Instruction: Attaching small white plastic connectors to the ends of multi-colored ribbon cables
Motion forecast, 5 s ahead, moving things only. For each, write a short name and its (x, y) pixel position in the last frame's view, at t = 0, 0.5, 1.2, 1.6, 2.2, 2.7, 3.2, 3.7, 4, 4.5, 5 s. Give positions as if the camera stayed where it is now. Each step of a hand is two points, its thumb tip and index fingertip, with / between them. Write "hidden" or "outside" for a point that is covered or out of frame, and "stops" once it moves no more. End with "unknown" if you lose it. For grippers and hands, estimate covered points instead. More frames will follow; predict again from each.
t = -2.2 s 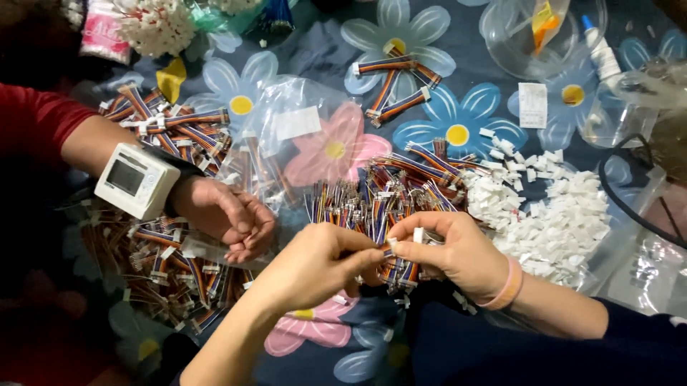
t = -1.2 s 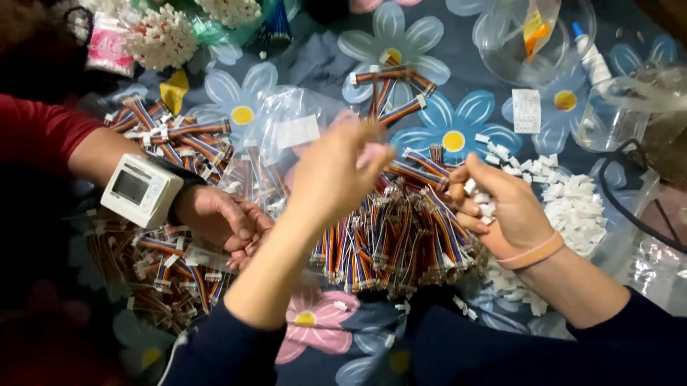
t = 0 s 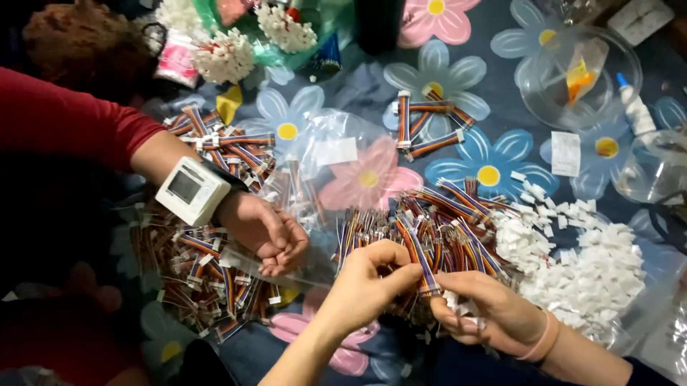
multi-colored ribbon cable: (419, 261) (408, 267) (428, 302) (425, 299) (438, 284) (440, 279) (433, 273) (426, 295) (404, 293) (415, 291) (417, 287)
handful of white plastic connectors: (462, 308) hidden hidden hidden hidden (475, 280) (481, 284) (465, 270) stops
left hand: (421, 269)/(409, 280) (408, 249)/(426, 243) (443, 291)/(462, 294) (443, 292)/(460, 295) (439, 270)/(444, 282) (437, 286)/(446, 294) (432, 280)/(442, 289) (426, 296)/(425, 312) (423, 289)/(420, 305) (420, 296)/(418, 305) (420, 295)/(419, 304)
right hand: (434, 275)/(451, 317) (417, 299)/(406, 315) (435, 261)/(421, 270) (435, 264)/(425, 272) (439, 250)/(429, 261) (447, 245)/(431, 250) (444, 270)/(436, 264) (442, 277)/(431, 273) (438, 282)/(429, 276) stops

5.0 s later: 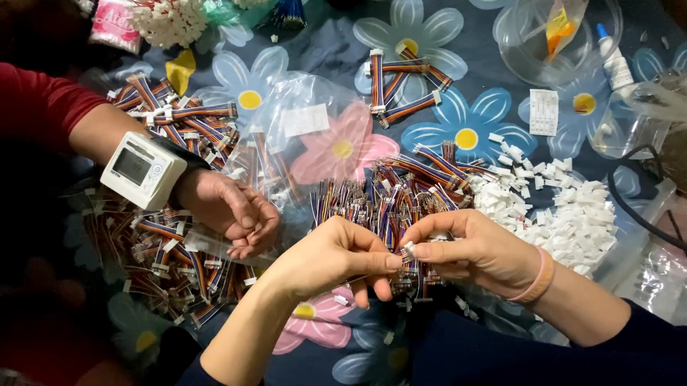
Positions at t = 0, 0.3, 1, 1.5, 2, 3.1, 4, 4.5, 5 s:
multi-colored ribbon cable: (395, 258) (392, 257) (394, 260) (397, 248) (400, 246) hidden (373, 96) stops
handful of white plastic connectors: (440, 238) (441, 239) (441, 241) (441, 237) (444, 239) (463, 242) (455, 250) (450, 255) (445, 258)
left hand: (398, 266)/(398, 276) (394, 262)/(394, 272) (397, 265)/(393, 273) (403, 264)/(408, 269) (404, 255)/(403, 277) (404, 156)/(405, 179) (452, 234)/(443, 232) (435, 238)/(421, 231) (430, 240)/(423, 235)
right hand: (417, 256)/(409, 249) (409, 254)/(403, 246) (407, 259)/(401, 249) (403, 243)/(400, 233) (407, 244)/(405, 234) (429, 200)/(415, 199) (469, 175)/(396, 214) (467, 179)/(387, 228) (454, 184)/(397, 236)

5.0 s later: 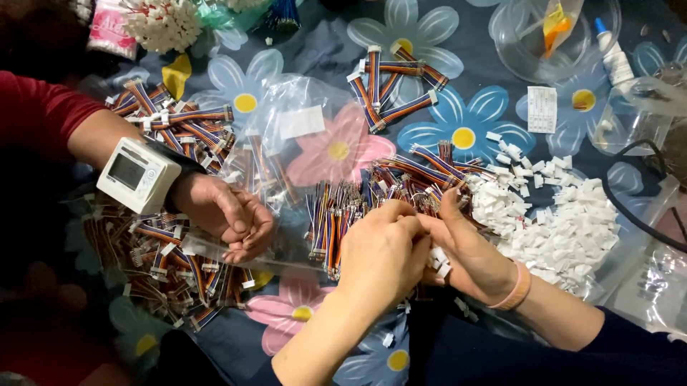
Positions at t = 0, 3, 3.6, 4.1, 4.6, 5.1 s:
right hand: (446, 187)/(391, 239) (414, 246)/(412, 256) (412, 241)/(409, 252) (433, 237)/(423, 248) (586, 47)/(533, 69) (466, 192)/(463, 199)

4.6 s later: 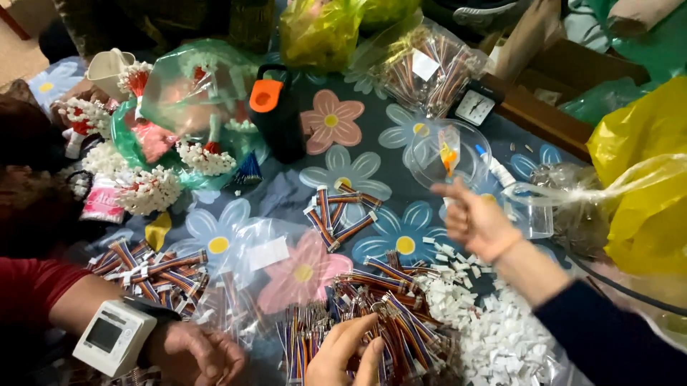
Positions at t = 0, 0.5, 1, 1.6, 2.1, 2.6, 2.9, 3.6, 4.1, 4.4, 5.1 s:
multi-colored ribbon cable: hidden hidden hidden (347, 339) (346, 363) outside outside (369, 355) (375, 369) (375, 373) outside
handful of white plastic connectors: hidden hidden hidden hidden hidden hidden hidden (399, 350) (402, 374) (406, 384) (397, 357)
left hand: (381, 340)/(378, 320) (378, 360)/(378, 358) (377, 362)/(379, 362) (363, 355)/(375, 355) (335, 346)/(354, 342) outside outside (367, 363)/(377, 374) (367, 382)/(379, 382) outside/(378, 384) outside
right hand: (459, 182)/(433, 196) (413, 297)/(415, 303) (417, 280)/(422, 283) (376, 369)/(389, 379) (374, 380)/(365, 385) (370, 371)/outside (374, 371)/(368, 378) (389, 341)/(368, 334) (376, 351)/(372, 358) (382, 366)/(371, 368) (382, 375)/(369, 365)

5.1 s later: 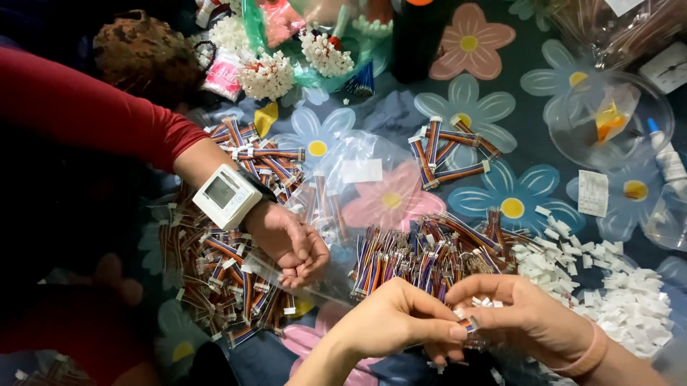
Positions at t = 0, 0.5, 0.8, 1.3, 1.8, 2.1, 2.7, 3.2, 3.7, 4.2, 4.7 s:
multi-colored ribbon cable: (465, 325) (460, 322) (454, 317) (452, 313) (446, 308) (446, 306) (442, 305) (443, 310) (448, 289) (416, 298) (416, 298)
handful of white plastic connectors: (486, 305) (486, 309) hidden hidden hidden hidden hidden hidden (495, 296) (499, 293) (501, 293)
left hand: (461, 332)/(465, 339) (457, 329)/(459, 335) (451, 325)/(446, 334) (448, 317)/(444, 329) (447, 309)/(442, 326) (445, 308)/(442, 325) (446, 310)/(435, 327) (440, 312)/(429, 333) (444, 293)/(434, 298) (220, 209)/(189, 204) (237, 195)/(194, 191)
right hand: (466, 315)/(449, 301) (464, 323)/(443, 313) (464, 309)/(448, 304) (463, 308)/(448, 301) (461, 302)/(444, 296) (461, 302)/(445, 293) (457, 302)/(444, 294) (456, 303)/(444, 298) (473, 275)/(464, 267) (483, 261)/(480, 275) (483, 260)/(479, 271)

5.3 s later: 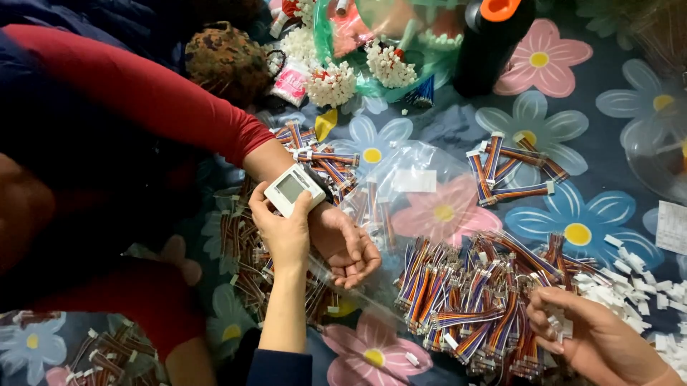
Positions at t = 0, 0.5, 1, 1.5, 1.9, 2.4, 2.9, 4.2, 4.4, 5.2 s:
white wrist blood pressure monitor: (294, 192) (297, 193) (294, 196) (289, 200) (295, 199) (323, 203) (417, 228) (647, 256) outside outside
left hand: (306, 196)/(266, 186) (314, 214)/(268, 177) (316, 213)/(275, 181) (304, 219)/(266, 187) (300, 223)/(260, 183) (306, 233)/(282, 178) (440, 277)/(397, 181) (644, 312)/(657, 242) (544, 177)/(539, 167) (499, 243)/(494, 247)
right hand: (541, 289)/(532, 298) (457, 251)/(461, 300) (317, 199)/(328, 199) (324, 198)/(318, 189) (339, 188)/(348, 192) (344, 180)/(364, 210) (453, 240)/(469, 271) (615, 275)/(578, 251) outside/(674, 240) (588, 259)/(573, 256)

